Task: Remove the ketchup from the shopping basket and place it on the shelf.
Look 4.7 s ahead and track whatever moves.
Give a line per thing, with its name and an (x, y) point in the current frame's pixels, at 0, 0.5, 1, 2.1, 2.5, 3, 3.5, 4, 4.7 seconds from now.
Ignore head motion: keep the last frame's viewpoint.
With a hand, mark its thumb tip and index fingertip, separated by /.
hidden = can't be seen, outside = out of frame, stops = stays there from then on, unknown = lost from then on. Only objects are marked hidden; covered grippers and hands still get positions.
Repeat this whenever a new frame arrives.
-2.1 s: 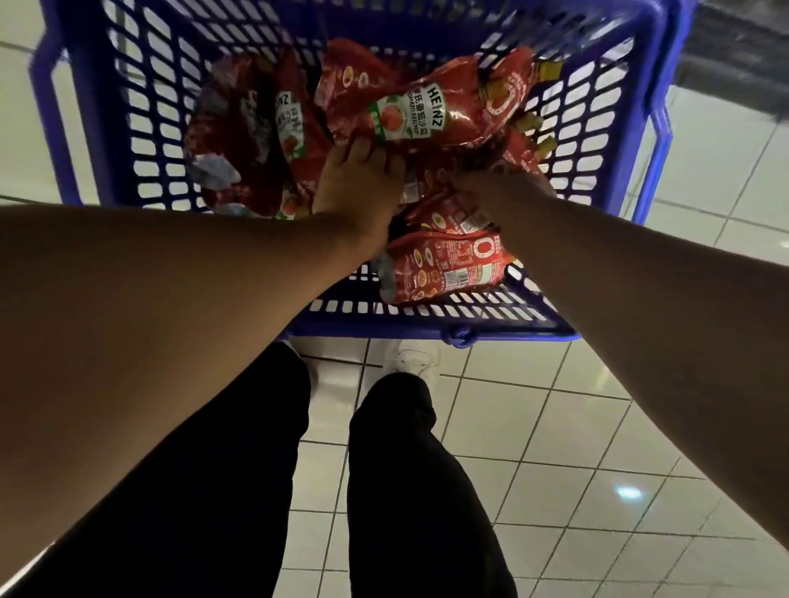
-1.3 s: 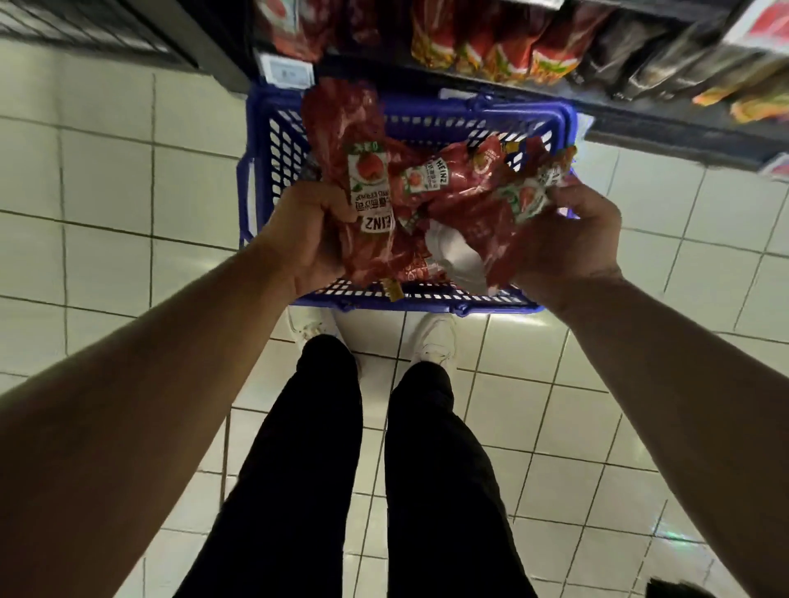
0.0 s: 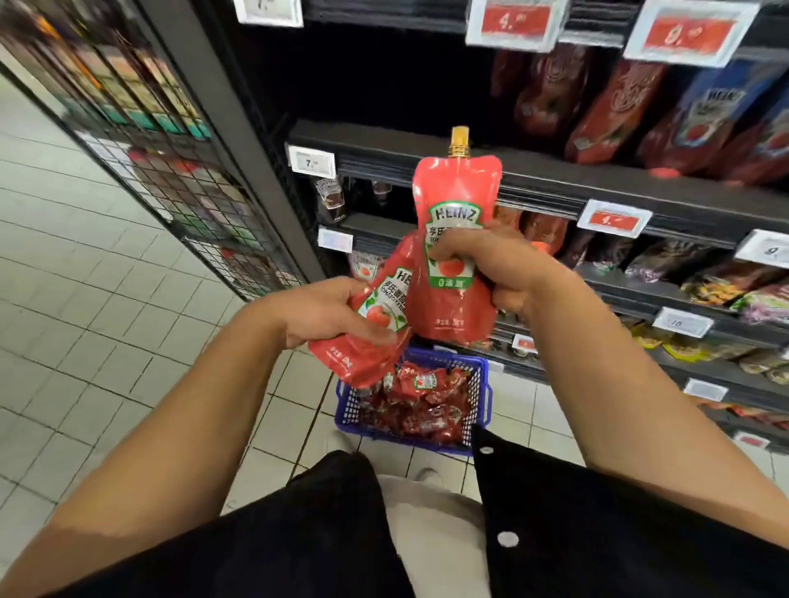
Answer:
red Heinz ketchup pouch: (378, 313) (322, 110) outside outside outside outside outside outside outside
red Heinz ketchup pouch: (454, 247) (429, 60) outside outside outside outside outside outside outside
left hand: (394, 345)/(402, 327) (359, 146)/(356, 120) outside outside outside outside outside outside outside
right hand: (430, 262)/(424, 246) (415, 92)/(416, 76) outside outside outside outside outside outside outside

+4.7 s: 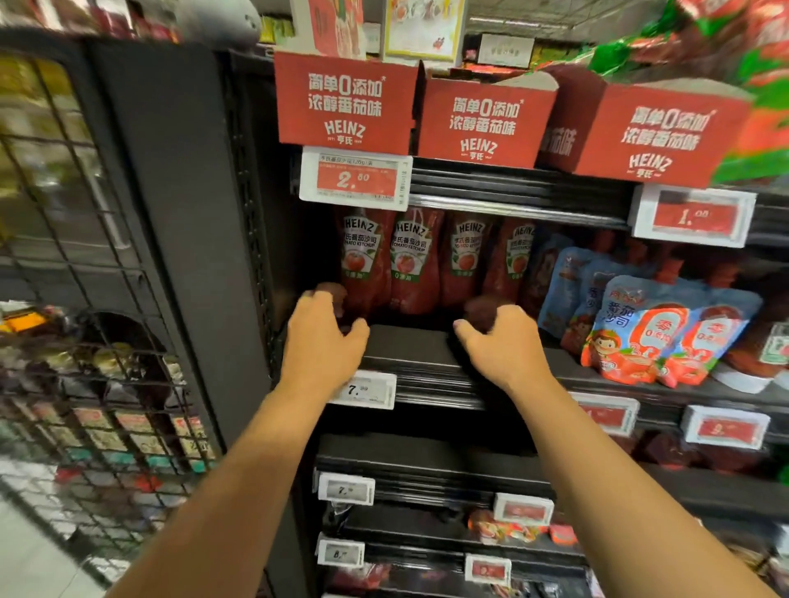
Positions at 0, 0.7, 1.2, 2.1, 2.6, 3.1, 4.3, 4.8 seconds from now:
red Heinz ketchup pouch: hidden hidden hidden hidden hidden outside outside (442, 479)
red Heinz ketchup pouch: hidden hidden hidden hidden hidden outside outside (585, 493)
left hand: (359, 319)/(346, 298) outside outside unknown
right hand: (459, 320)/(472, 334) outside outside unknown

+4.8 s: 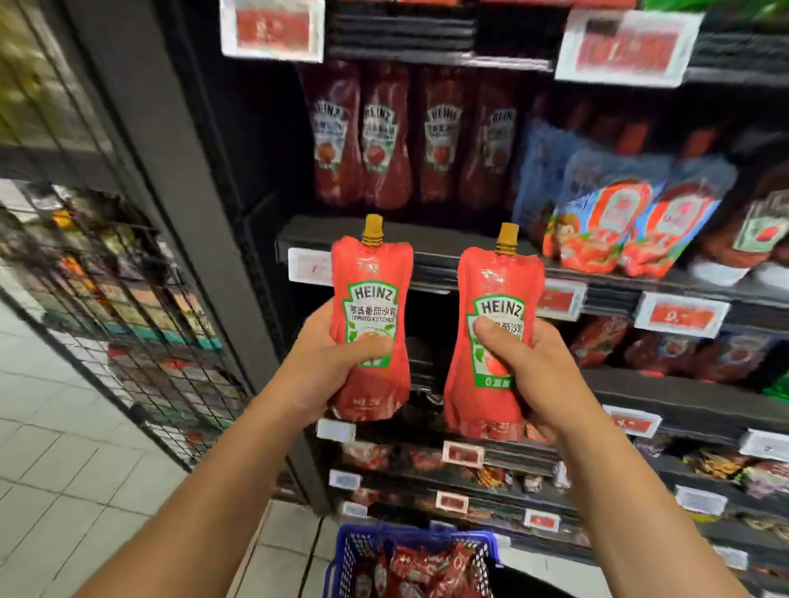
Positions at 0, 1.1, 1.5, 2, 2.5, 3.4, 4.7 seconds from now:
red Heinz ketchup pouch: (370, 327) (435, 165) (425, 162) (425, 160) (424, 157) (441, 154) (439, 158)
red Heinz ketchup pouch: (493, 342) (503, 220) (502, 179) (487, 165) (478, 161) (492, 148) (489, 148)
left hand: (393, 345)/(387, 311) (444, 175)/(432, 145) (443, 179)/(407, 145) (426, 194)/(400, 147) (427, 173)/(401, 150) (410, 158)/(383, 150) (377, 179)/(316, 144)
right hand: (477, 323)/(468, 326) (496, 179)/(481, 199) (503, 128)/(507, 160) (473, 140)/(488, 141) (456, 168)/(523, 147) (463, 181)/(530, 123) (420, 184)/(512, 137)

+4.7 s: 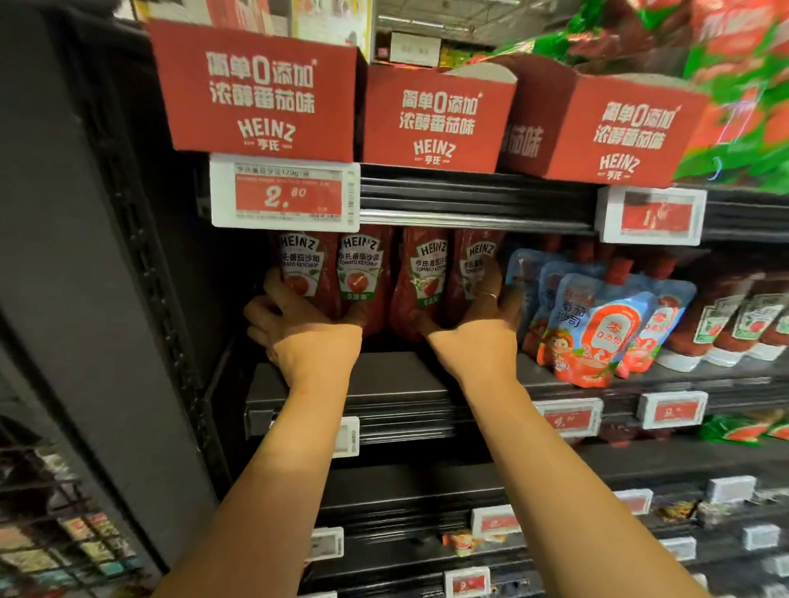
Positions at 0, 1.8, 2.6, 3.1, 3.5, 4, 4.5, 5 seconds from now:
red Heinz ketchup pouch: hidden hidden hidden outside outside outside outside (342, 487)
red Heinz ketchup pouch: hidden hidden hidden outside outside outside outside (490, 495)
left hand: (355, 307)/(275, 274) outside unknown
right hand: (411, 312)/(493, 258) outside unknown

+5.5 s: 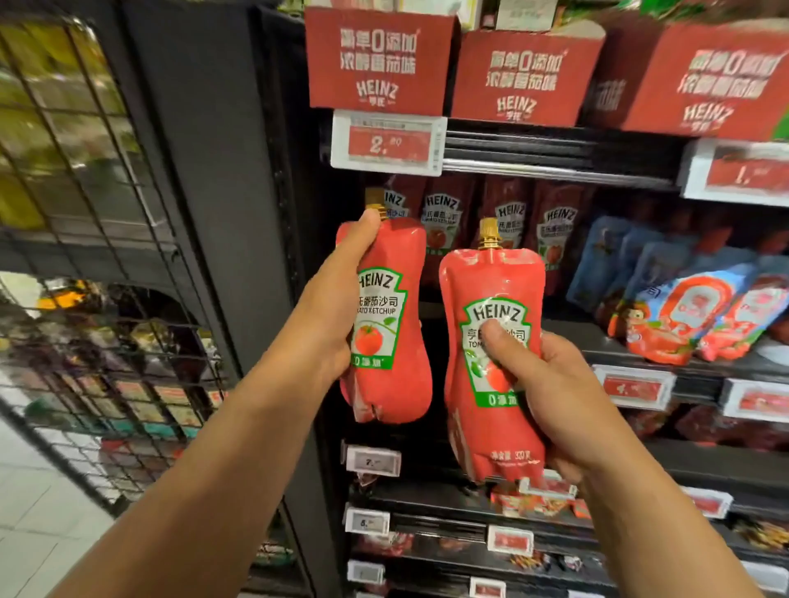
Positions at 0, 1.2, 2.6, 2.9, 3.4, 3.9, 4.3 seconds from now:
red Heinz ketchup pouch: (383, 318) (387, 247) (379, 242) stops
red Heinz ketchup pouch: (496, 361) (471, 252) (449, 245) (449, 244) (449, 240) stops
left hand: (391, 221)/(407, 255) (406, 312)/(376, 250) (385, 281)/(360, 254) (385, 280)/(357, 257) (372, 314)/(349, 276) (361, 402)/(360, 374) outside
right hand: (482, 323)/(466, 340) (468, 242)/(464, 264) (430, 302)/(478, 306) (430, 304)/(477, 308) (440, 300)/(477, 300) (522, 413)/(522, 390) outside

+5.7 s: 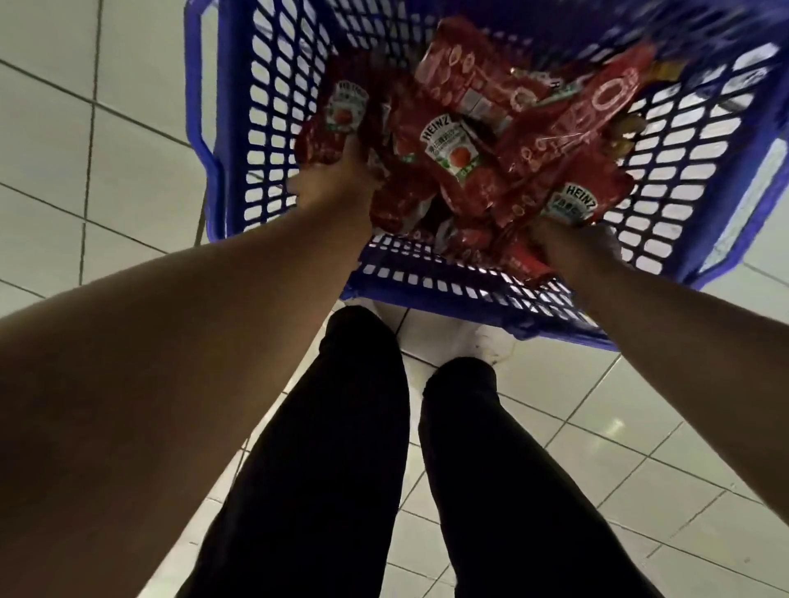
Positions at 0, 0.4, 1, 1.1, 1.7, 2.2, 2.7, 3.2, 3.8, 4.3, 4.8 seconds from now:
red Heinz ketchup pouch: (565, 212) (561, 206) (601, 240) (674, 256) hidden hidden hidden hidden hidden hidden hidden
right hand: (529, 221)/(549, 227) (523, 214)/(541, 219) (549, 251)/(547, 245) (590, 272)/(583, 242) unknown

